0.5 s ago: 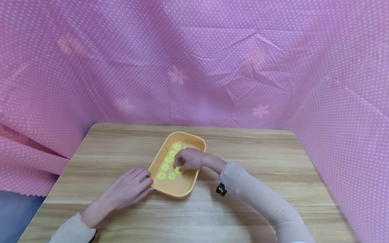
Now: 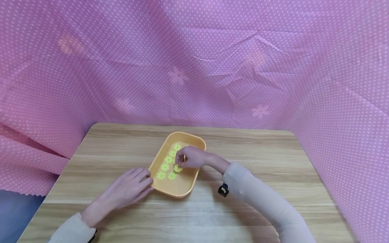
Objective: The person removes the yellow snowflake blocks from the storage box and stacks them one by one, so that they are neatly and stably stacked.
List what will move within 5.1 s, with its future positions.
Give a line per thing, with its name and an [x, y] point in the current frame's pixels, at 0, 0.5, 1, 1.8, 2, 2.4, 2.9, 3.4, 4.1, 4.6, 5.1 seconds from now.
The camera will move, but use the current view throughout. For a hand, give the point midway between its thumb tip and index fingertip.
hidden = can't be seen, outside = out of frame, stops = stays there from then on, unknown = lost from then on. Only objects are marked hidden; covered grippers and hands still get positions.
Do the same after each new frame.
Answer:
yellow snowflake block: [178, 168] [181, 164] [185, 162] [200, 157] [205, 156] [214, 153] [221, 152] [225, 155] [225, 160] [224, 162] [223, 163]
right hand: [176, 165] [180, 161] [184, 160] [201, 155] [205, 154] [214, 152] [222, 152] [225, 155] [224, 159] [223, 161] [223, 162]

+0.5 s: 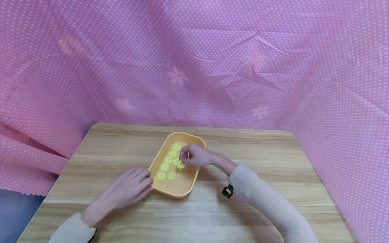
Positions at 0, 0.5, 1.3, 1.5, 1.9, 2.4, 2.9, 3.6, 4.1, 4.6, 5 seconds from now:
yellow snowflake block: [181, 165] [185, 163] [200, 157] [204, 156] [214, 153] [221, 152] [225, 156] [225, 160] [224, 162] stops
right hand: [179, 162] [184, 160] [201, 155] [205, 155] [214, 152] [222, 152] [225, 155] [224, 159] stops

